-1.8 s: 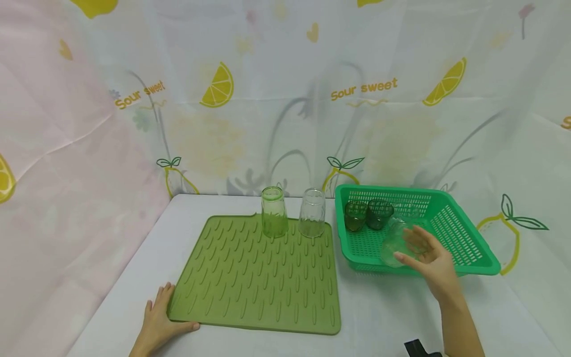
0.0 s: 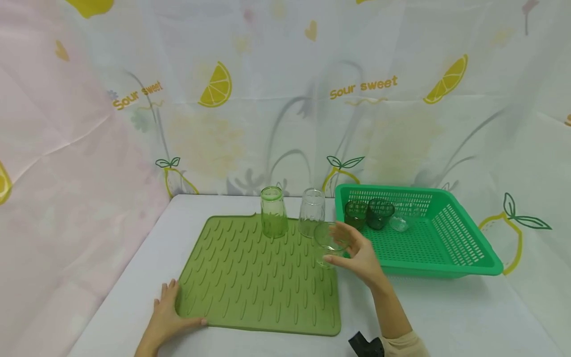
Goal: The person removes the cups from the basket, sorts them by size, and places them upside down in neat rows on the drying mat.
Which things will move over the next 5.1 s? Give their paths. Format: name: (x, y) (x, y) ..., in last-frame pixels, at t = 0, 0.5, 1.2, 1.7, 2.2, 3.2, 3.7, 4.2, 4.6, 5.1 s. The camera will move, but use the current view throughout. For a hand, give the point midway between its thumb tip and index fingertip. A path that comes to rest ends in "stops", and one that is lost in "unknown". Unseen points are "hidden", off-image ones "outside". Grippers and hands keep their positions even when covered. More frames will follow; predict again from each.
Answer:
short pale green glass: (329, 244) (327, 245) (323, 247) (321, 248) (320, 248) (316, 248) (314, 239) (316, 236) (317, 236) (322, 237)
left hand: (184, 300) (231, 266) (283, 251) (302, 247) (307, 245) (315, 244) (304, 232) (300, 228) (301, 229) (272, 253)
right hand: (327, 241) (324, 242) (319, 243) (316, 245) (315, 245) (314, 246) (324, 245) (324, 242) (322, 239) (326, 239)

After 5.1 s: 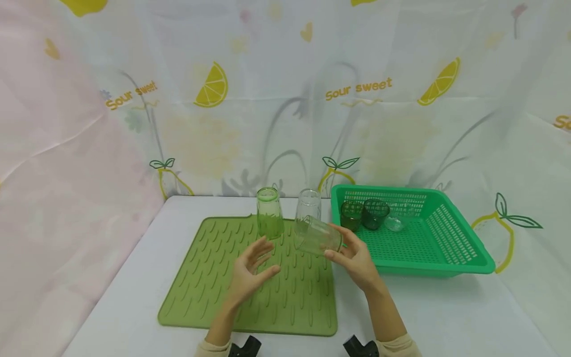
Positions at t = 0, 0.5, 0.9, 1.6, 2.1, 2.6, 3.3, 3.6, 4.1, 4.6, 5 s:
short pale green glass: (319, 237) (315, 241) (309, 250) (305, 250) (299, 260) stops
left hand: (269, 254) (214, 281) (186, 300) (178, 307) stops
right hand: (323, 239) (322, 240) (307, 245) (296, 247) (289, 255) (285, 253) (290, 246) (305, 237) (341, 213) (374, 187) (382, 190)

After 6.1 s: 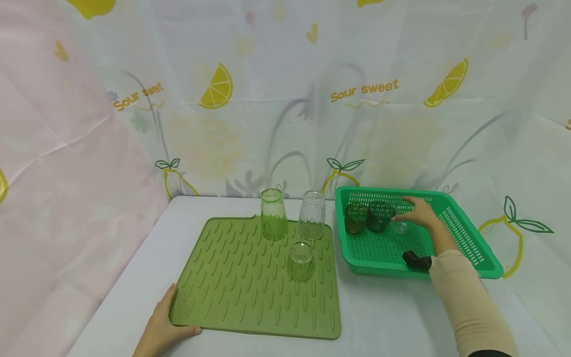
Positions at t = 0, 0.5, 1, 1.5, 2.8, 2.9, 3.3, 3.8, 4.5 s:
short clear glass: (402, 219) (404, 220) (408, 222) (410, 209) (399, 207) (396, 209) (387, 217) (374, 231) (363, 244)
right hand: (394, 208) (402, 211) (406, 214) (413, 198) (403, 200) (400, 202) (388, 211) (375, 226) (362, 240)

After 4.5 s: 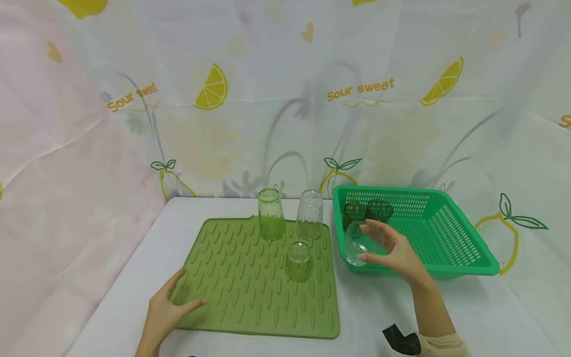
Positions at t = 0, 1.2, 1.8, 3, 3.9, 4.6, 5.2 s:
short clear glass: (360, 244) (341, 252) (331, 255) (325, 254) (323, 253) (321, 256) (310, 251)
left hand: (189, 284) (290, 258) (313, 259) (322, 252) (319, 248) (323, 255) (308, 251)
right hand: (360, 239) (336, 247) (327, 251) (323, 251) (320, 255) (315, 261) (324, 261)

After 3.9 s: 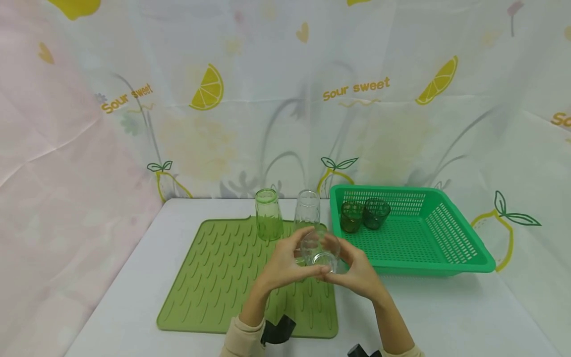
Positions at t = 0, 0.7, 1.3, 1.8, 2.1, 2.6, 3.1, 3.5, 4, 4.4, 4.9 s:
short clear glass: (320, 253) (318, 256) (307, 251) (285, 244) (289, 244) (300, 246) (301, 250) (295, 242) (281, 233) (267, 234) (260, 249)
left hand: (316, 248) (320, 255) (306, 251) (268, 243) (271, 245) (283, 247) (283, 253) (255, 263) (187, 292) (175, 313) (172, 316)
right hand: (318, 255) (313, 261) (322, 261) (328, 258) (320, 254) (312, 248) (305, 246) (298, 238) (279, 228) (263, 229) (250, 245)

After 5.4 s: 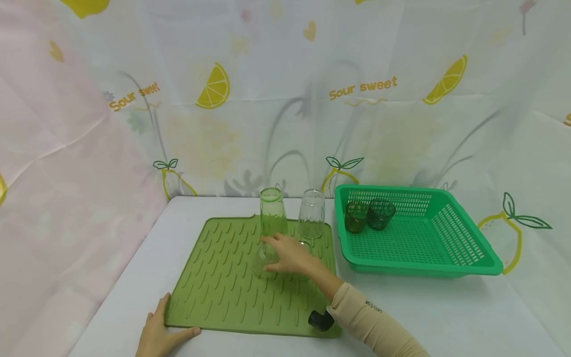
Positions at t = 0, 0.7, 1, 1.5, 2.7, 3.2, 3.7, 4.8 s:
right hand: (256, 254) (255, 252) (255, 252) (259, 254) (354, 197) (370, 193) (369, 203) (371, 208)

